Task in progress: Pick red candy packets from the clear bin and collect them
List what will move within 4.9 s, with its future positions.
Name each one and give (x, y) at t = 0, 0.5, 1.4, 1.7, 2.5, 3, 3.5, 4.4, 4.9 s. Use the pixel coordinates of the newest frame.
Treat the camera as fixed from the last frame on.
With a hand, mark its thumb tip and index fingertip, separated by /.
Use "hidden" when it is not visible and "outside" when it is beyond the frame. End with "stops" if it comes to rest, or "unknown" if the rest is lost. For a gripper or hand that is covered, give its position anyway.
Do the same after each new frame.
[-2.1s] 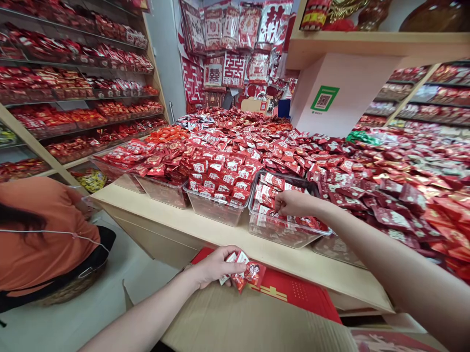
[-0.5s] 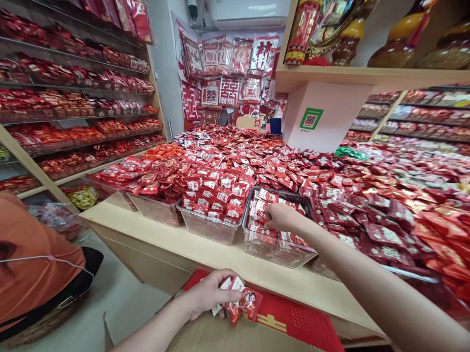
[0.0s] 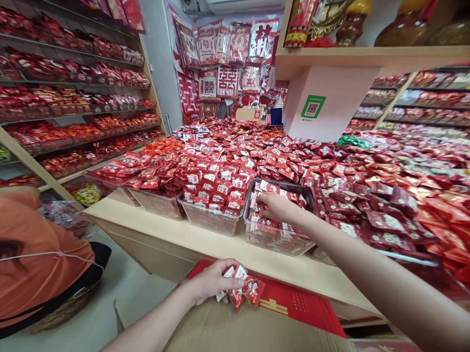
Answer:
bunch of red and white candy packets: (242, 287) (241, 288) (241, 290) (241, 290) (242, 290) (241, 289) (241, 289) (260, 268) (265, 214)
red and white candy packet: hidden hidden hidden hidden hidden hidden hidden (275, 259) (290, 198)
left hand: (245, 284)/(243, 276) (246, 284)/(244, 277) (245, 286)/(242, 277) (245, 285)/(244, 276) (245, 285)/(243, 276) (244, 284)/(243, 276) (244, 285)/(242, 276) (271, 268)/(267, 244) (283, 218)/(283, 212)
right hand: (261, 215)/(260, 207) (265, 212)/(258, 208) (271, 209)/(269, 210) (267, 209)/(267, 212) (257, 203)/(258, 197) (264, 194)/(260, 193) (268, 190)/(260, 189) (288, 261)/(284, 255) (297, 194)/(290, 193)

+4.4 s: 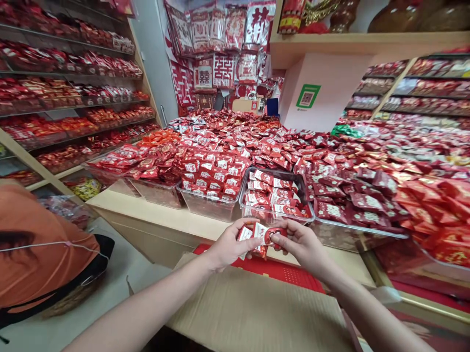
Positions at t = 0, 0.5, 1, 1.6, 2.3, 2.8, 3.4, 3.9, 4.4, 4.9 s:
bunch of red and white candy packets: (252, 242) (258, 199) (257, 198) (255, 192) (269, 166) (254, 175) (253, 196) stops
red and white candy packet: (265, 235) (281, 185) (276, 186) (272, 185) hidden hidden hidden hidden hidden hidden
red and white candy packet: hidden hidden hidden hidden (277, 169) (277, 179) (259, 177) (256, 176) (254, 176) hidden
left hand: (261, 241)/(258, 223) (274, 201)/(275, 197) (265, 199)/(264, 193) (261, 191)/(260, 187) (285, 163)/(279, 149) (263, 170)/(259, 161) (266, 198)/(266, 186) (262, 202)/(263, 188) unknown
right hand: (275, 235)/(273, 232) (288, 181)/(282, 180) (283, 184)/(279, 187) (283, 186)/(277, 188) (279, 171)/(277, 164) (289, 177)/(286, 177) (264, 191)/(262, 185) (261, 185)/(257, 184) (261, 177)/(255, 178) (274, 181)/(268, 175)

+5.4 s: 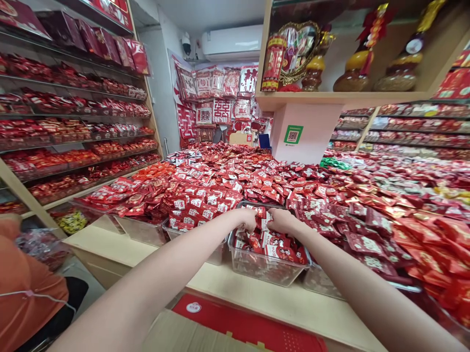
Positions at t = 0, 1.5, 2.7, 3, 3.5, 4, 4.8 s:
bunch of red and white candy packets: (248, 233) (232, 341) (233, 343) (233, 341) (233, 343) (233, 343) (236, 336)
left hand: (250, 237)/(259, 218) outside/(249, 320) outside/(250, 320) outside/(250, 321) outside/(250, 321) outside/(251, 321) (240, 336)/(248, 307)
right hand: (269, 225)/(268, 214) (252, 207)/(252, 206) (259, 221)/(256, 208) (253, 213)/(253, 209) (248, 213)/(244, 212) (246, 212)/(243, 213) (250, 225)/(248, 222)

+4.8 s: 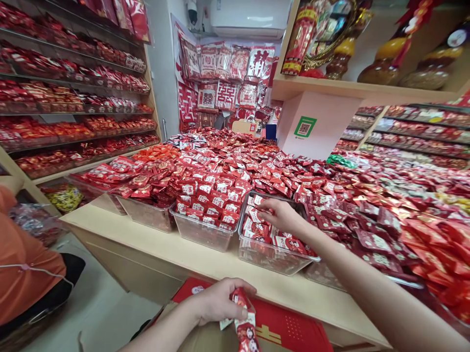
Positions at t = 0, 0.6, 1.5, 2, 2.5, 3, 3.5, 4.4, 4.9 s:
bunch of red and white candy packets: (244, 319) (238, 295) (234, 301) (242, 300) (243, 301) (244, 302) stops
red and white candy packet: hidden (254, 293) (259, 202) (262, 204) hidden hidden hidden hidden hidden
left hand: (249, 319)/(254, 292) (249, 288)/(250, 268) (243, 278)/(241, 270) (249, 281)/(252, 274) (252, 289)/(253, 281) (251, 290)/(253, 281) (252, 292)/(254, 283) (252, 293)/(253, 284) (255, 294)/(255, 287)
right hand: (261, 214)/(258, 212) (257, 306)/(254, 295) (265, 210)/(260, 195) (254, 274)/(248, 271) (254, 217)/(249, 218) (264, 206)/(259, 199) (253, 202)/(254, 199) (276, 204)/(272, 205) (280, 216)/(284, 216)

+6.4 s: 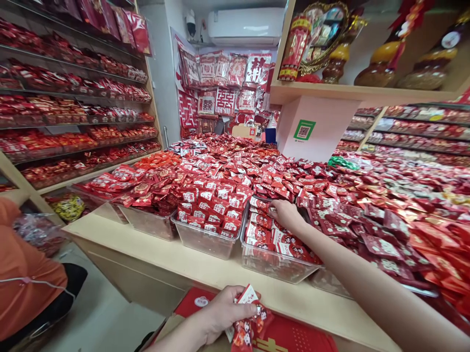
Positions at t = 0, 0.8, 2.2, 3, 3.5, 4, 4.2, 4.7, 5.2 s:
bunch of red and white candy packets: (248, 317) (247, 321) (244, 300) (245, 303) (246, 302) (246, 303) (246, 302) (245, 313) (240, 317)
red and white candy packet: hidden hidden (250, 297) (251, 301) (252, 301) (252, 302) (252, 302) (255, 313) (263, 299)
left hand: (258, 309)/(259, 298) (259, 314)/(260, 302) (250, 293)/(253, 282) (253, 299)/(254, 286) (253, 301)/(255, 287) (254, 300)/(254, 285) (254, 298)/(255, 282) (254, 309)/(258, 288) (257, 310)/(258, 289)
right hand: (270, 211)/(270, 208) (277, 208)/(277, 209) (271, 212)/(271, 209) (260, 212)/(259, 205) (257, 205)/(260, 207) (268, 208)/(267, 208) (258, 270)/(256, 264) (266, 314)/(262, 298) (270, 291)/(271, 285)

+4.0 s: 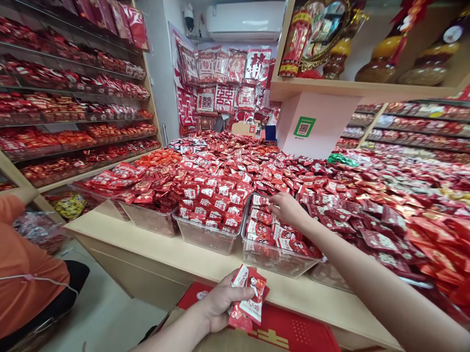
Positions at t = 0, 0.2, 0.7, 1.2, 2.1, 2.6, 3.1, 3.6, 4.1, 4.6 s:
bunch of red and white candy packets: (248, 296) (248, 295) (247, 305) (242, 309) (245, 298) (247, 303) (248, 307) (249, 307) (250, 306) (250, 312)
red and white candy packet: (253, 295) (254, 295) (257, 305) (265, 292) (269, 207) (264, 204) (263, 206) (263, 206) (257, 204) (255, 203)
left hand: (256, 293)/(256, 279) (255, 291)/(256, 276) (256, 301)/(259, 282) (258, 302)/(259, 282) (254, 294)/(251, 277) (258, 302)/(255, 283) (260, 307)/(257, 287) (259, 309)/(258, 288) (259, 314)/(258, 290) (260, 317)/(260, 293)
right hand: (269, 205)/(268, 204) (260, 264)/(257, 259) (268, 306)/(263, 291) (271, 284)/(272, 278) (275, 207)/(282, 198) (265, 210)/(272, 210) (264, 223)/(266, 215) (261, 218)/(265, 210) (258, 216)/(253, 205) (254, 218)/(251, 206)

